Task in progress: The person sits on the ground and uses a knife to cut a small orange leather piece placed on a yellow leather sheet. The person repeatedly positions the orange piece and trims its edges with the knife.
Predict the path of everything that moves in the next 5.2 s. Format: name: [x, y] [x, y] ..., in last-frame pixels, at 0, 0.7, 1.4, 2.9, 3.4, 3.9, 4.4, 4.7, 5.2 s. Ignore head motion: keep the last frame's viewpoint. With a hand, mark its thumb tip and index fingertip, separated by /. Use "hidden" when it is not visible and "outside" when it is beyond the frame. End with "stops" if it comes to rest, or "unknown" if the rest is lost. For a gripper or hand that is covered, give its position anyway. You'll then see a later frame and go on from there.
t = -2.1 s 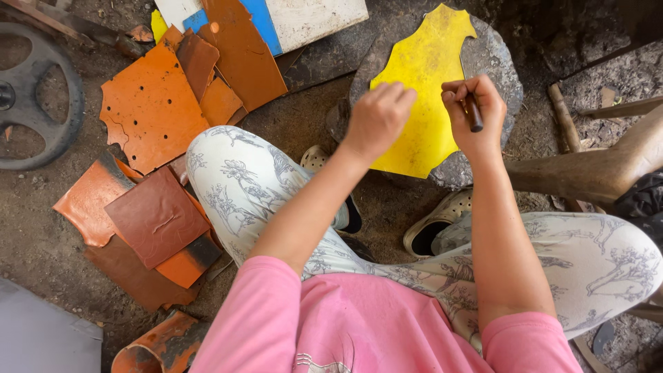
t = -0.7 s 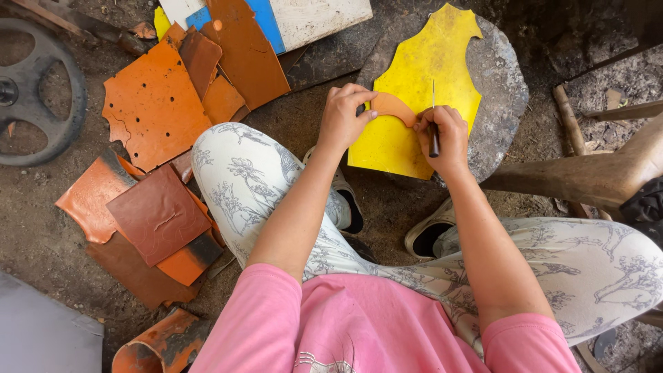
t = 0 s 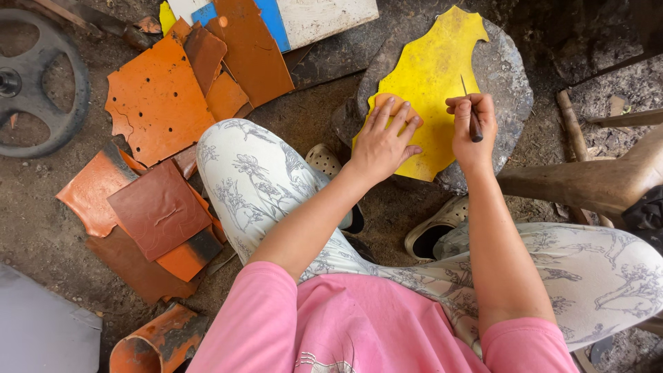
small curved orange piece: [396, 106] [397, 106] [396, 106] [400, 105] [399, 103] [402, 106] [403, 106] [410, 103] [411, 108]
wooden-handled awl-like knife: [471, 112] [469, 113] [437, 75] [448, 108] [428, 66] [422, 68] [462, 102] [470, 123] [453, 133]
left hand: [420, 152]/[417, 119] [414, 150]/[416, 121] [402, 130]/[412, 120] [396, 124]/[402, 114] [412, 131]/[412, 113] [405, 131]/[407, 119] [399, 125]/[403, 110] [398, 115]/[403, 107] [406, 115]/[411, 111]
right hand: [463, 100]/[461, 103] [464, 100]/[466, 100] [422, 49]/[422, 71] [437, 98]/[439, 100] [412, 49]/[420, 69] [406, 56]/[419, 71] [448, 86]/[462, 103] [460, 104]/[469, 121] [444, 113]/[452, 129]

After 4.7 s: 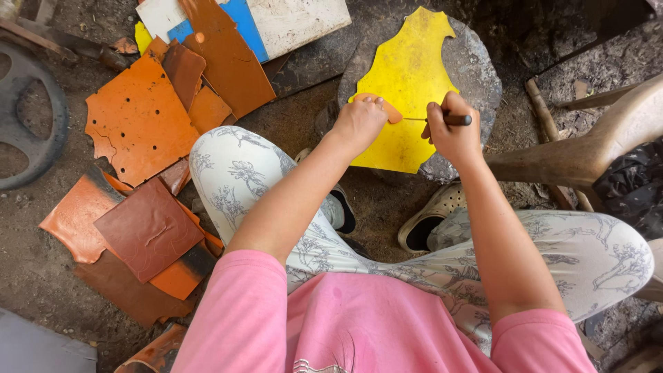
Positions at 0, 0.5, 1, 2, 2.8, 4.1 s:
wooden-handled awl-like knife: [442, 120] [428, 130] [401, 127] [416, 131] [418, 124] [448, 106]
left hand: [375, 118]/[379, 111] [383, 117]/[387, 114] [378, 115]/[368, 117] [383, 113]/[377, 111] [382, 111]/[376, 115] [378, 136]/[375, 125]
right hand: [431, 103]/[442, 118] [418, 113]/[426, 127] [387, 113]/[399, 127] [398, 118]/[413, 129] [402, 113]/[422, 125] [435, 93]/[446, 105]

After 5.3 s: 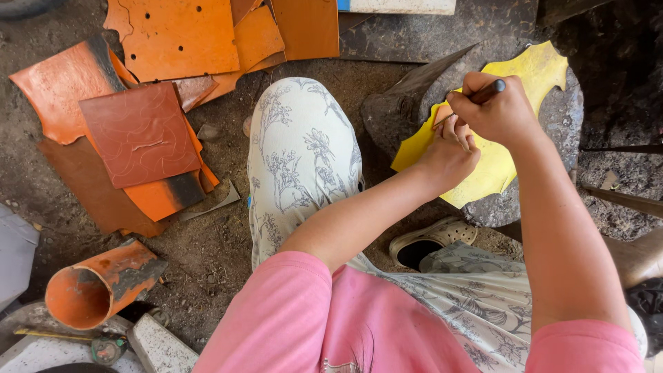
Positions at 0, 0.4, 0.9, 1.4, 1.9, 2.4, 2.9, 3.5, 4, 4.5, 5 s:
small curved orange piece: [445, 113] [447, 113] [444, 110] [440, 108] [445, 106] [446, 121] [449, 125] [451, 126] [464, 127] stops
wooden-handled awl-like knife: [477, 95] [533, 64] [498, 83] [496, 83] [545, 129] [506, 176] [454, 156] [460, 161] [480, 157] [476, 157] [473, 157]
left hand: [462, 150]/[464, 134] [458, 152]/[460, 133] [454, 151]/[460, 131] [450, 148]/[457, 130] [442, 131]/[442, 128] [422, 109]/[424, 108] [422, 111]/[427, 111] [425, 112]/[432, 114] [435, 119]/[439, 116] stops
right hand: [453, 96]/[475, 103] [506, 47]/[517, 71] [479, 69]/[490, 86] [477, 72]/[491, 89] [542, 107]/[540, 125] [515, 156]/[506, 169] [454, 134]/[453, 154] [460, 138]/[462, 164] [482, 134]/[479, 153] [478, 133]/[476, 156] [472, 129]/[473, 154]

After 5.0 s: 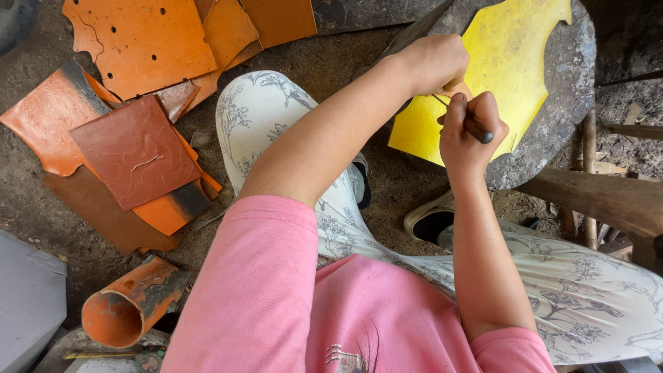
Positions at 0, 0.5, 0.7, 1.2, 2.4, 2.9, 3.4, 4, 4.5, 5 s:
yellow leather sheet: [489, 75] [489, 75] [489, 75] [489, 75] [489, 75] [489, 75] [489, 75] [481, 104] [536, 123] [536, 123]
small curved orange piece: [459, 90] [455, 92] [450, 93] [436, 89] [482, 55] [448, 58] [472, 43] [443, 81] [453, 84] [444, 88]
wooden-handled awl-like knife: [466, 122] [463, 126] [473, 121] [496, 105] [527, 93] [489, 91] [526, 92] [485, 129] [486, 112] [481, 114]
left hand: [425, 86]/[428, 84] [427, 85]/[428, 83] [425, 85]/[424, 85] [433, 76]/[420, 78] [374, 99]/[370, 75] [454, 39]/[445, 28] [467, 64]/[476, 56] [374, 105]/[367, 96] [398, 90]/[404, 84] [398, 98]/[420, 92]
right hand: [460, 93]/[466, 119] [458, 103]/[464, 128] [465, 99]/[470, 119] [496, 85]/[497, 100] [497, 79]/[516, 82] [475, 81]/[487, 92] [505, 68]/[517, 83] [476, 124]/[494, 121] [476, 113]/[482, 105] [475, 111]/[477, 110]

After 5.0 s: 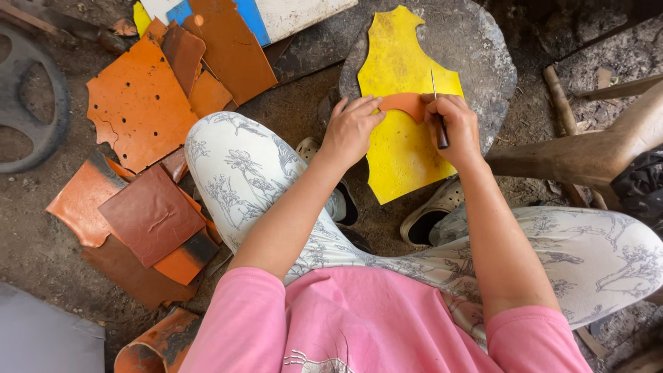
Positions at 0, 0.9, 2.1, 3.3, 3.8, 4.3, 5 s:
small curved orange piece: [402, 103] [403, 105] [416, 111] [421, 112] [425, 112] [429, 113] [423, 115]
wooden-handled awl-like knife: [438, 116] [460, 111] [472, 124] [469, 129] [467, 128] [452, 153] [440, 138]
left hand: [364, 121]/[382, 112] [360, 103]/[362, 87] [405, 117]/[415, 114] [413, 114]/[413, 116] [417, 112]/[422, 112] [414, 112]/[423, 114] [421, 111]/[404, 113]
right hand: [433, 115]/[433, 114] [449, 107]/[455, 103] [465, 103]/[460, 118] [464, 109]/[461, 125] [464, 108]/[462, 125] [451, 135]/[450, 152] [436, 120]/[428, 134]

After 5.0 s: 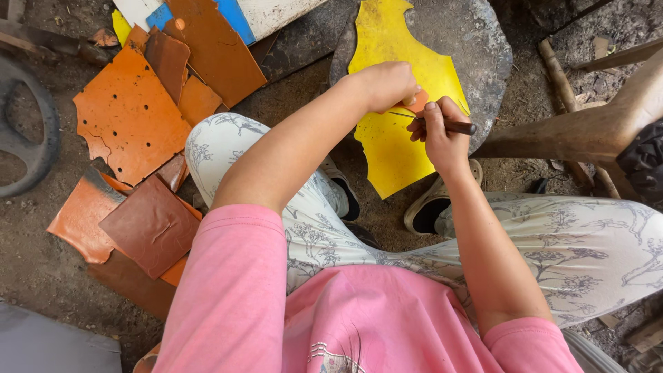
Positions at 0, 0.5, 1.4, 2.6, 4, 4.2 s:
wooden-handled awl-like knife: [435, 122] [449, 115] [434, 112] [466, 124] [447, 142] [461, 141]
left hand: [414, 95]/[397, 100] [404, 103]/[410, 102] [384, 103]/[406, 100] [413, 98]/[398, 100] [419, 90]/[404, 92] [416, 94]/[403, 95]
right hand: [430, 104]/[423, 119] [436, 112]/[444, 105] [414, 114]/[426, 105] [468, 100]/[464, 118] [447, 122]/[448, 142] [457, 117]/[454, 135]

